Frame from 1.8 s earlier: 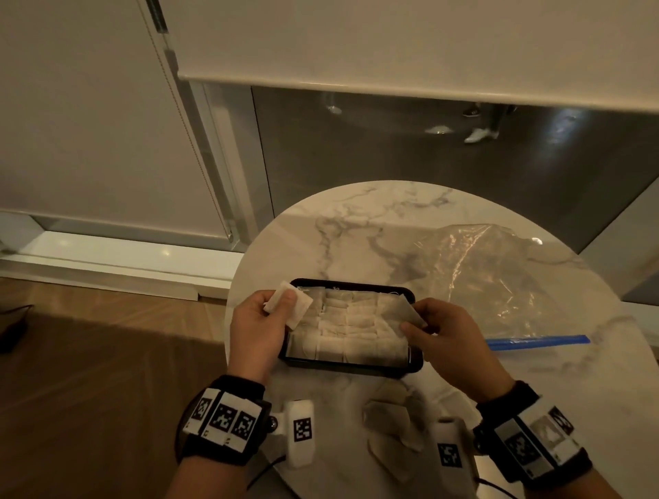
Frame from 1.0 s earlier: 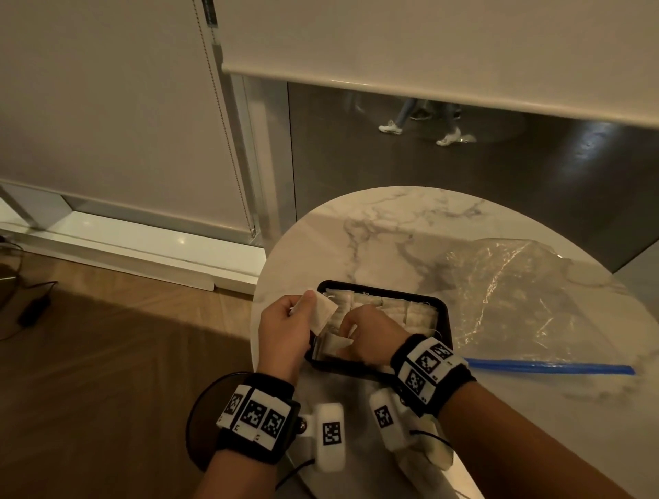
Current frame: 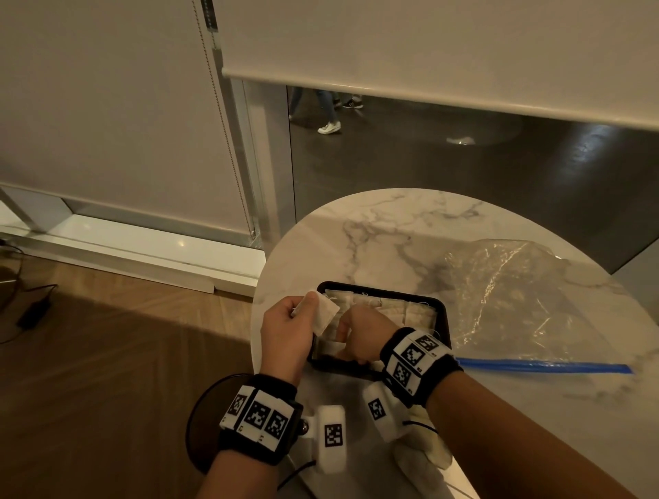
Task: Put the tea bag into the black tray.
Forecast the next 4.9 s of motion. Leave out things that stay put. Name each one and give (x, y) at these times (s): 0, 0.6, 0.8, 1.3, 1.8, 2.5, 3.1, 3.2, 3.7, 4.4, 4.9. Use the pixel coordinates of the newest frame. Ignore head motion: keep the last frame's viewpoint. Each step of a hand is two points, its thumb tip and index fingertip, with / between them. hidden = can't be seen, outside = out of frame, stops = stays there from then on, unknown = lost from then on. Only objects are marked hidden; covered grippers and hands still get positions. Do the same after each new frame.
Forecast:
white tea bag: (324, 313) (323, 308) (333, 306) (371, 330) (364, 349) hidden hidden hidden hidden hidden hidden
white tea bag: hidden hidden hidden hidden hidden hidden (490, 428) (488, 429) (505, 416) (455, 371) (389, 312)
left hand: (311, 291)/(319, 305) (305, 287)/(317, 298) (316, 286)/(325, 291) (353, 321)/(348, 329) (353, 347)/(343, 360) (367, 352)/(364, 350) (445, 376)/(441, 373) (460, 396)/(456, 388) (454, 377)/(454, 375) (442, 357)/(449, 353) (380, 307)/(388, 308)
right hand: (341, 354)/(340, 346) (330, 347)/(342, 343) (353, 296)/(355, 319) (375, 328)/(378, 319) (363, 353)/(366, 349) (409, 316)/(412, 315) (483, 426)/(488, 403) (483, 446)/(486, 405) (500, 433)/(510, 413) (468, 383)/(463, 381) (461, 374)/(461, 360)

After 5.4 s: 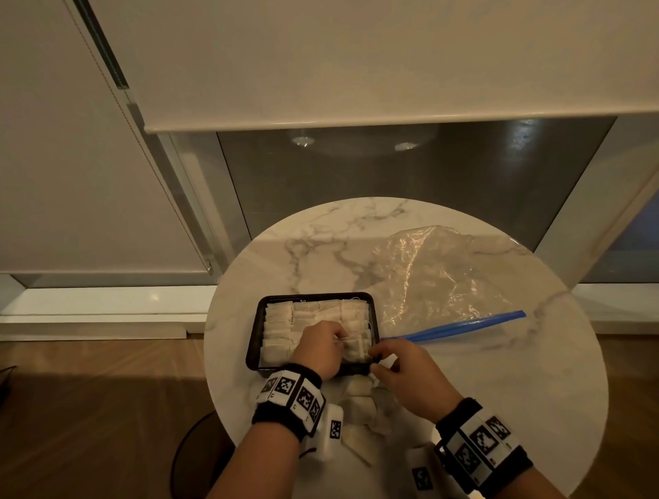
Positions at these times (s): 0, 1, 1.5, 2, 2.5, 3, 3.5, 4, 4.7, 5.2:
left hand: (338, 342)/(347, 339) (355, 341)/(366, 335) (354, 343)/(368, 334) (357, 346)/(368, 335) (346, 352)/(331, 360) (339, 355)/(335, 369) (331, 352)/(323, 366) (310, 347)/(307, 370) (359, 389)/(361, 380) (352, 420)/(344, 394)
right hand: (371, 364)/(366, 351) (373, 365)/(369, 347) (372, 365)/(369, 348) (372, 366)/(368, 348) (351, 365)/(353, 350) (343, 376)/(349, 374) (345, 376)/(345, 360) (339, 368)/(339, 362) (391, 392)/(396, 372) (397, 400)/(404, 393)

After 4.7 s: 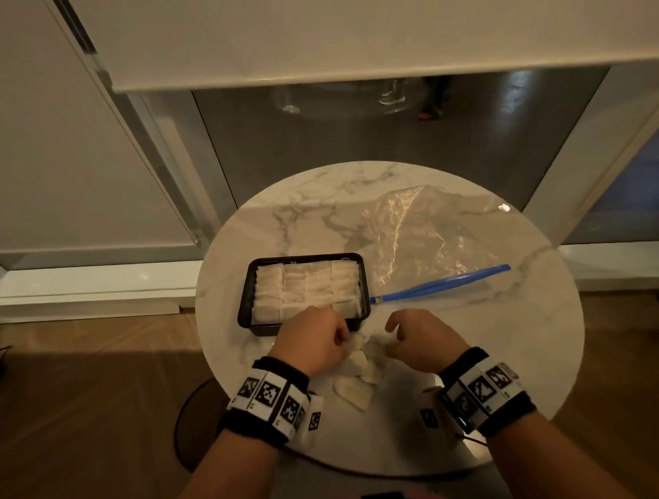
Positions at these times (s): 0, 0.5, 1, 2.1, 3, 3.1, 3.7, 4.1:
white tea bag: (375, 352) (376, 350) (382, 349) (366, 300) (337, 290) (324, 284) (270, 306) (265, 313)
white tea bag: (353, 363) (353, 363) (352, 359) hidden (270, 274) (253, 277) hidden hidden
left hand: (351, 343)/(352, 335) (344, 372)/(336, 349) (350, 359)/(347, 350) (354, 291)/(357, 297) (276, 276)/(274, 267) (261, 281)/(254, 266) (240, 307)/(228, 278) (240, 302)/(228, 279)
right hand: (381, 345)/(386, 327) (387, 352)/(394, 346) (391, 353)/(404, 342) (370, 297)/(371, 285) (350, 270)/(353, 277) (334, 270)/(337, 275) (273, 291)/(272, 294) (264, 305)/(267, 305)

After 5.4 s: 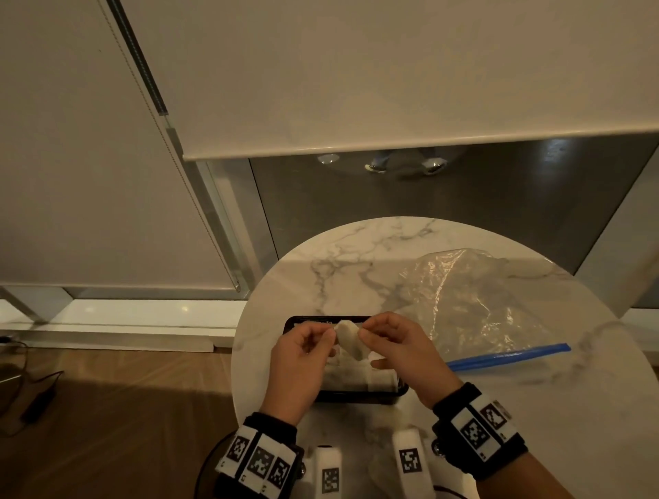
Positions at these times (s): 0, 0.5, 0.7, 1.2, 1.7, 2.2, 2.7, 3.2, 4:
white tea bag: (350, 339) (369, 360) (389, 334) (360, 353) (343, 344) (345, 352) (331, 364) (333, 360) (320, 370)
left hand: (331, 332)/(336, 329) (368, 353)/(372, 357) (363, 343)/(363, 329) (367, 347)/(382, 348) (352, 340)/(345, 367) (279, 336)/(279, 332) (299, 356)/(279, 331) (304, 361)/(308, 363) (302, 360)/(305, 344)
right hand: (360, 332)/(362, 329) (369, 357)/(374, 362) (389, 327)/(391, 330) (362, 348)/(363, 351) (349, 335)/(346, 335) (352, 337)/(350, 343) (335, 349)/(337, 351) (338, 347)/(339, 348) (322, 363)/(324, 363)

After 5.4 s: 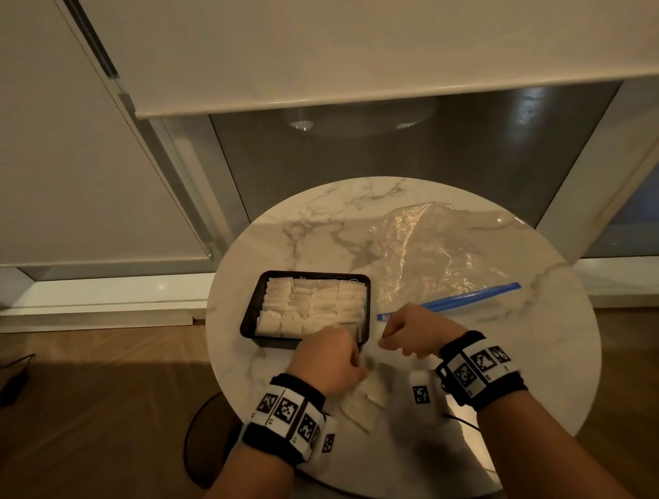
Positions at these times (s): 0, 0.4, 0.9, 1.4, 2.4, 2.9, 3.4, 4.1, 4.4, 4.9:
white tea bag: (378, 389) (377, 389) (388, 376) (374, 325) (340, 300) (315, 318) (310, 323) (319, 327) (319, 327) hidden
left hand: (368, 369)/(357, 369) (360, 399)/(359, 379) (382, 367)/(372, 366) (361, 320)/(362, 322) (282, 323)/(287, 325) (300, 327)/(303, 328) (301, 325)/(304, 325) (313, 327)/(300, 325) (311, 330)/(296, 327) (334, 329)/(326, 325)
right hand: (379, 344)/(384, 345) (383, 393)/(374, 362) (394, 374)/(394, 365) (374, 322)/(372, 313) (347, 296)/(348, 290) (324, 319)/(312, 305) (323, 326)/(311, 311) (378, 292)/(383, 289) (358, 320)/(367, 328) (382, 327)/(373, 325)

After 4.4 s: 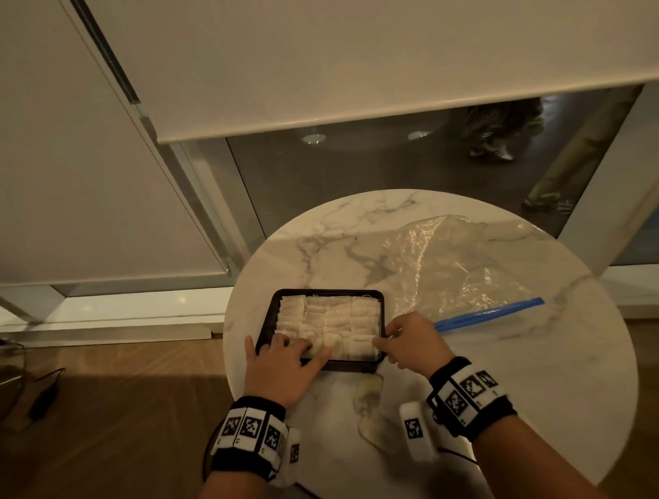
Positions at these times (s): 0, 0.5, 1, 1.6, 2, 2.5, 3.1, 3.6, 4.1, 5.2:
white tea bag: (368, 392) (368, 392) (367, 391) (386, 331) (370, 305) (363, 310) (356, 327) (355, 340) (356, 335) (349, 326)
left hand: (326, 350)/(311, 345) (349, 348)/(341, 343) (346, 349)/(335, 347) (358, 322)/(364, 320) (360, 313)/(359, 295) (351, 316)/(350, 304) (347, 323)/(344, 308) (355, 333)/(359, 314) (350, 324)/(352, 316) (346, 340)/(345, 327)
right hand: (373, 339)/(383, 346) (398, 345)/(389, 343) (369, 393)/(376, 381) (394, 334)/(393, 317) (385, 310)/(377, 302) (380, 309)/(381, 308) (363, 331)/(367, 335) (356, 338)/(358, 339) (361, 325)/(362, 327) (354, 312)/(351, 315)

